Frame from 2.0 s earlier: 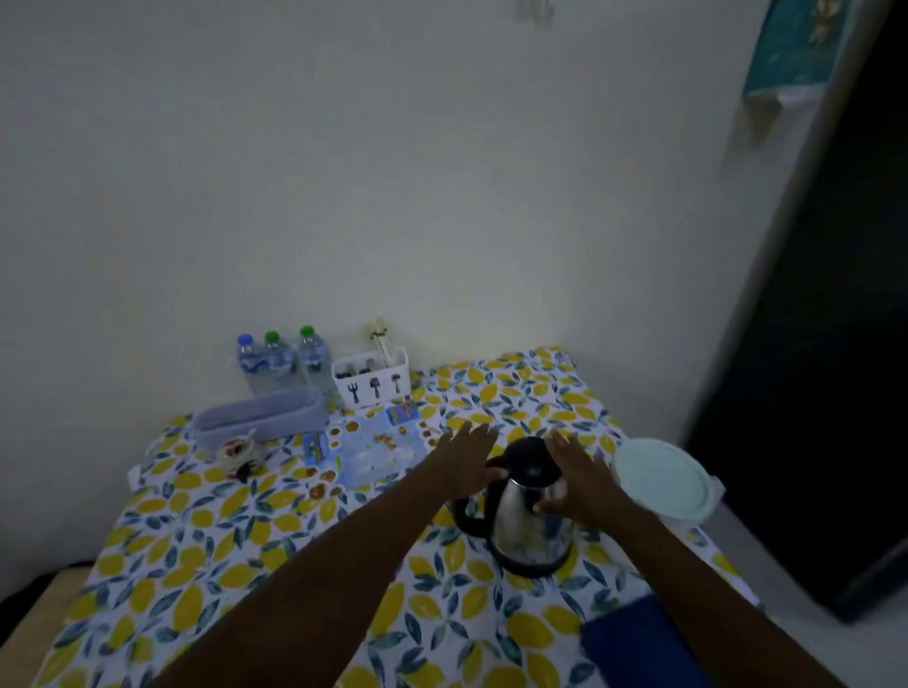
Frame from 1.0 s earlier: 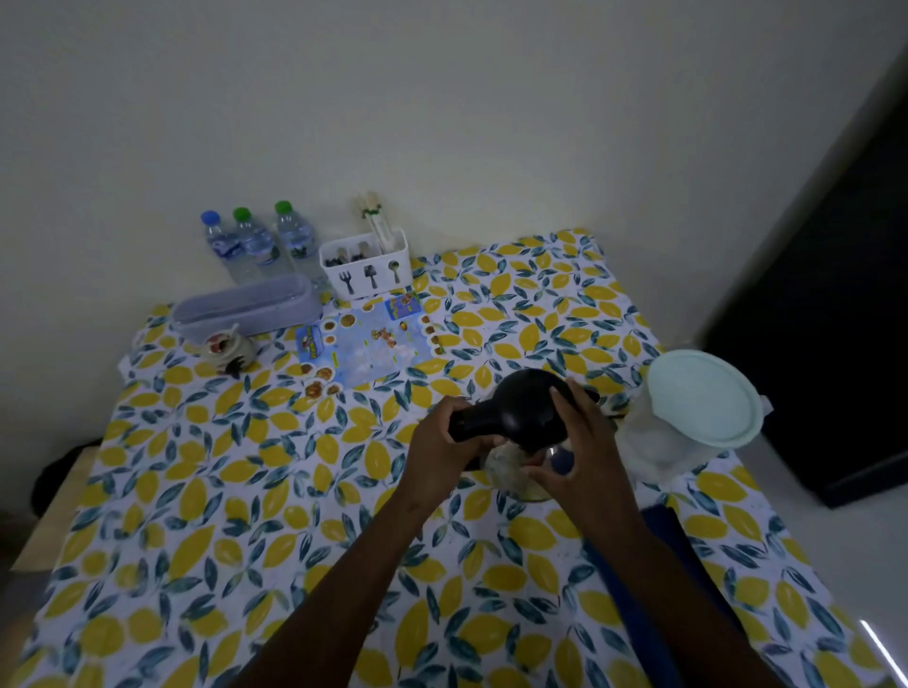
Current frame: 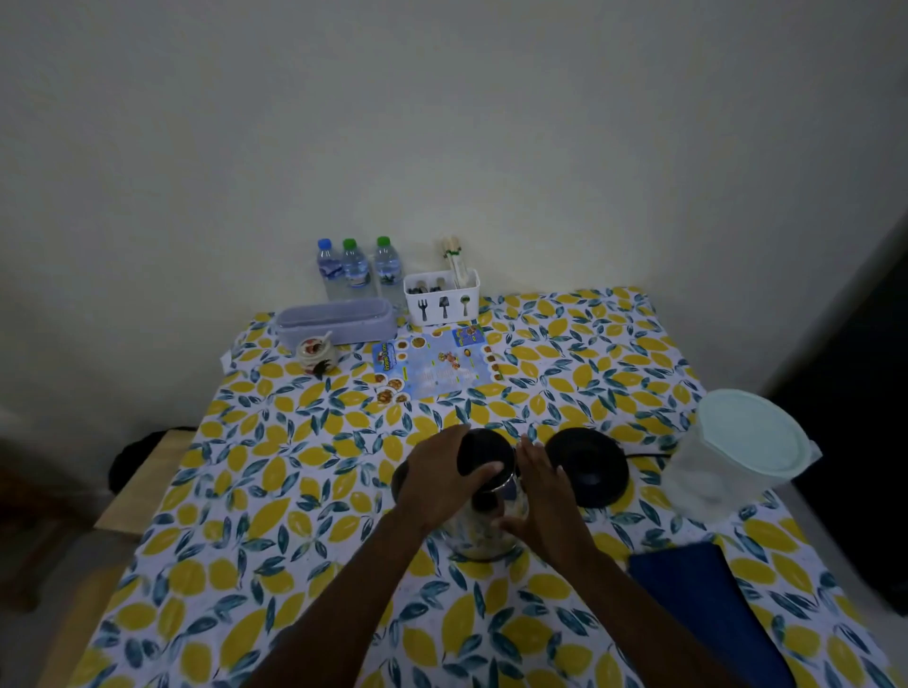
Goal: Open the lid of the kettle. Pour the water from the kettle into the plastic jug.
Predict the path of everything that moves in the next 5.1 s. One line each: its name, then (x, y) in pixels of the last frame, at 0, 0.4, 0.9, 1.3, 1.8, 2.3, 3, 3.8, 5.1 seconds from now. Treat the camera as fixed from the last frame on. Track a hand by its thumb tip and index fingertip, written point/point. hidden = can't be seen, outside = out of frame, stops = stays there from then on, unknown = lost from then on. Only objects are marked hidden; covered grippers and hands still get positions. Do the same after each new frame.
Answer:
clear plastic jug with mint lid: (733, 457) (733, 457) (733, 457) (733, 457) (733, 457) (729, 458) (708, 470) (569, 434) (564, 397)
left hand: (497, 464)/(468, 428) (485, 443)/(467, 415) (399, 439)/(416, 438) (424, 458)/(405, 427) (662, 492)/(655, 454) (793, 485)/(764, 425) (741, 513)/(748, 449) (601, 466)/(579, 387) (587, 436)/(525, 368)
right hand: (486, 516)/(520, 444) (488, 515)/(527, 446) (479, 517)/(522, 450) (511, 532)/(537, 478) (729, 551)/(743, 529) (835, 459)/(836, 454) (795, 452)/(819, 478) (596, 380)/(637, 389) (543, 347)/(579, 353)

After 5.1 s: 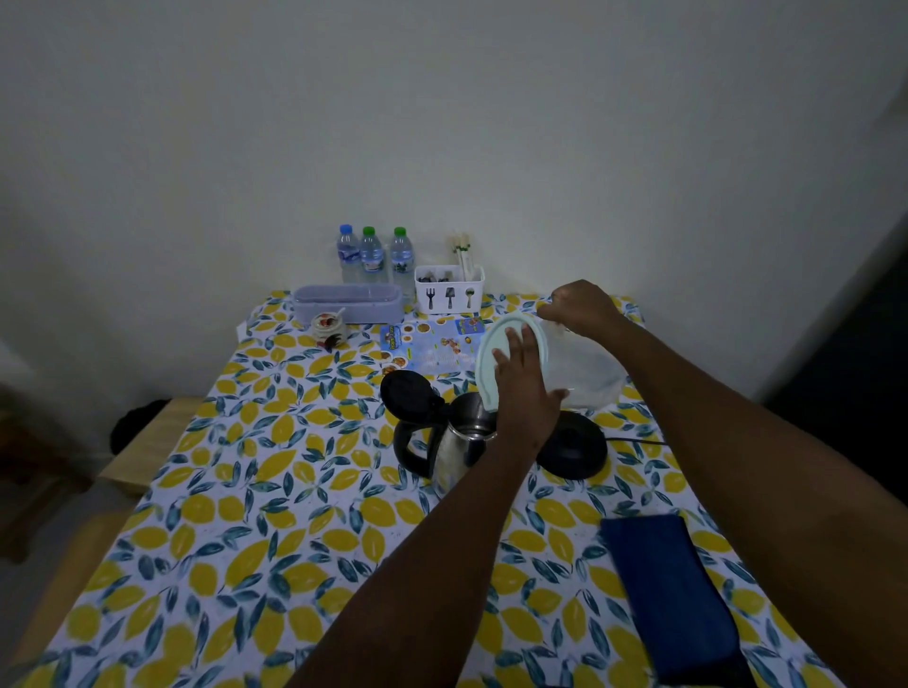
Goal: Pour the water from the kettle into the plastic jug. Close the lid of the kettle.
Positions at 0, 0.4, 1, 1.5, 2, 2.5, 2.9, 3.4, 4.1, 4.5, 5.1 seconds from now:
steel electric kettle with black lid and handle: (461, 443) (461, 443) (461, 443) (461, 443) (461, 443) (461, 443) (461, 443) (461, 443) (461, 443) (471, 452) (479, 455)
clear plastic jug with mint lid: (553, 366) (555, 364) (553, 360) (555, 366) (578, 408) (669, 440) (676, 441) (696, 441) stops
left hand: (570, 391)/(522, 330) (571, 386)/(519, 328) (569, 386)/(517, 326) (570, 392)/(522, 327) (595, 436)/(599, 363) (697, 466)/(712, 404) (701, 453)/(717, 414) (710, 450)/(721, 411) (476, 444)/(469, 409) (435, 407)/(409, 367) (494, 440)/(497, 409)
right hand: (539, 315)/(568, 320) (539, 313)/(564, 318) (536, 309)/(564, 316) (542, 310)/(566, 322) (623, 360)/(624, 367) (734, 407)/(746, 417) (744, 412)/(745, 420) (756, 433)/(750, 417) (507, 477)/(540, 412) (488, 471)/(521, 411) (512, 495)/(547, 446)

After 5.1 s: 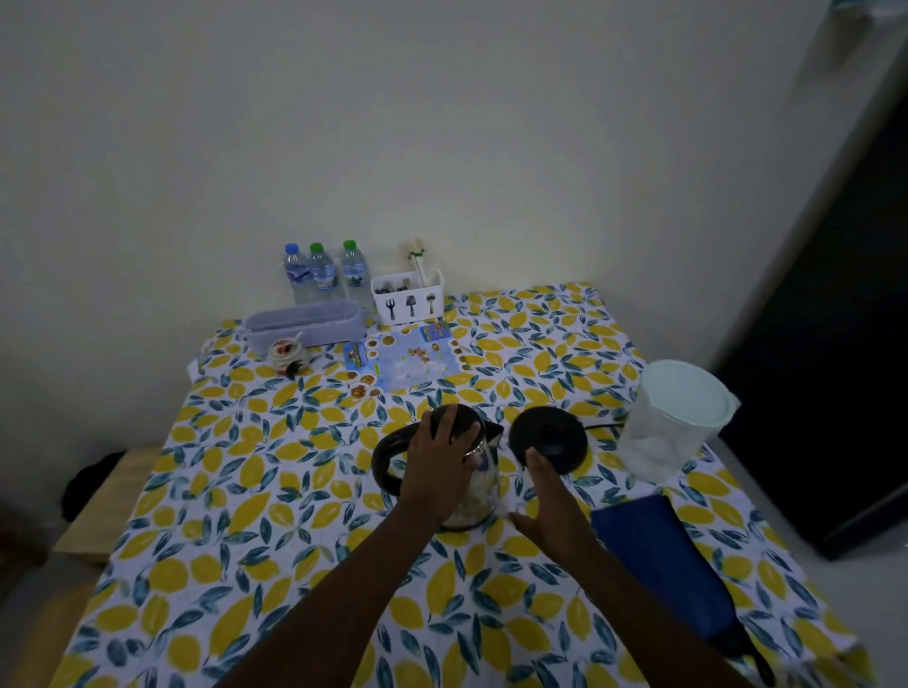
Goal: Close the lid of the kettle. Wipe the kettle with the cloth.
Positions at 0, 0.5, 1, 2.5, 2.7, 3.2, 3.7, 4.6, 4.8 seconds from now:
steel electric kettle with black lid and handle: (463, 468) (454, 465) (454, 465) (450, 470) (444, 473) (454, 472) (459, 467) (459, 461) (458, 459)
dark blue cloth: (667, 567) (667, 567) (664, 576) (465, 433) (445, 430) (477, 435) (501, 445) (470, 499) (482, 520)
left hand: (475, 455)/(474, 422) (566, 511)/(566, 481) (600, 564)/(596, 531) (445, 451)/(420, 428) (443, 447)/(419, 427) (462, 452)/(421, 412) (470, 444)/(433, 416) (462, 450)/(431, 415) (451, 456)/(423, 417)
right hand: (501, 509)/(529, 452) (594, 545)/(609, 493) (632, 581)/(638, 535) (445, 422)/(437, 405) (442, 448)/(434, 423) (448, 394)/(449, 399) (480, 403)/(474, 412) (473, 490)/(502, 477) (495, 498)/(507, 486)

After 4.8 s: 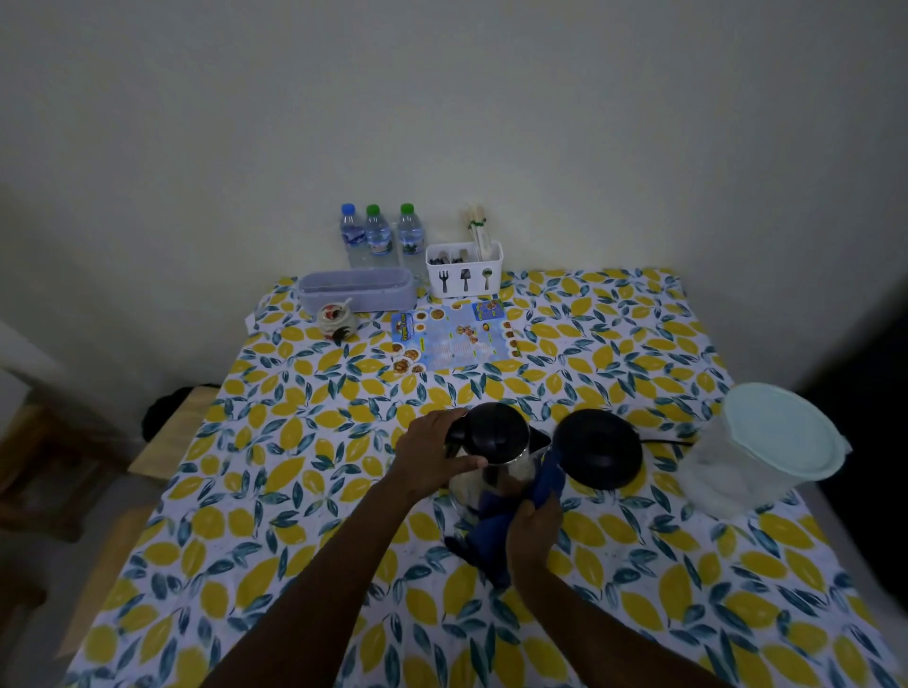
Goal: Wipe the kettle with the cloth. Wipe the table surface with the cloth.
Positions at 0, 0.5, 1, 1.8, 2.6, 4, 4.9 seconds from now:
steel electric kettle with black lid and handle: (494, 460) (490, 457) (461, 401) stops
dark blue cloth: (511, 528) (556, 498) (543, 504) (481, 534) (494, 568) (477, 606) (724, 655)
left hand: (484, 462)/(459, 413) (457, 443)/(440, 435) (434, 401)/(421, 402) (416, 416)/(416, 400) (431, 593)/(398, 532) (417, 611)/(393, 542) (571, 638)/(562, 573)
right hand: (528, 509)/(544, 497) (556, 491)/(564, 467) (513, 494)/(534, 471) (469, 578)/(461, 542) (480, 591)/(470, 564) (468, 643)/(458, 601) (664, 639)/(686, 607)

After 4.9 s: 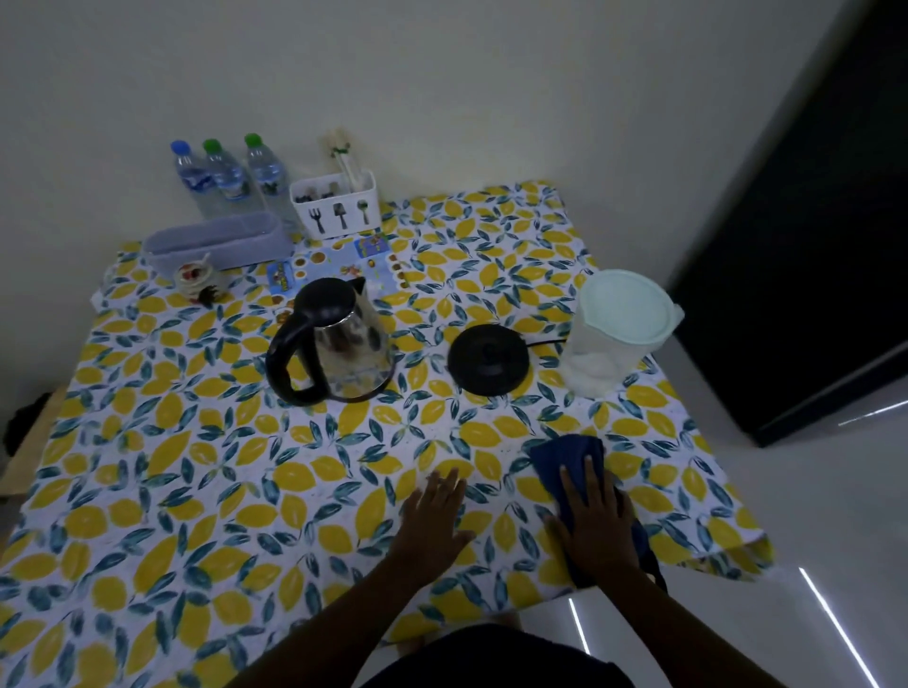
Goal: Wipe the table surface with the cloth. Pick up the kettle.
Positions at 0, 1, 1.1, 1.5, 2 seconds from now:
steel electric kettle with black lid and handle: (340, 340) (340, 340) (340, 343) (343, 344) (419, 325)
dark blue cloth: (590, 504) hidden hidden hidden (529, 446)
left hand: (473, 527)/(461, 476) (314, 354)/(281, 328) (305, 350)/(275, 329) (309, 339)/(294, 355) (389, 307)/(377, 306)
right hand: (546, 506)/(567, 476) (353, 346)/(338, 283) (346, 345)/(327, 281) (346, 344)/(329, 284) (420, 327)/(426, 262)

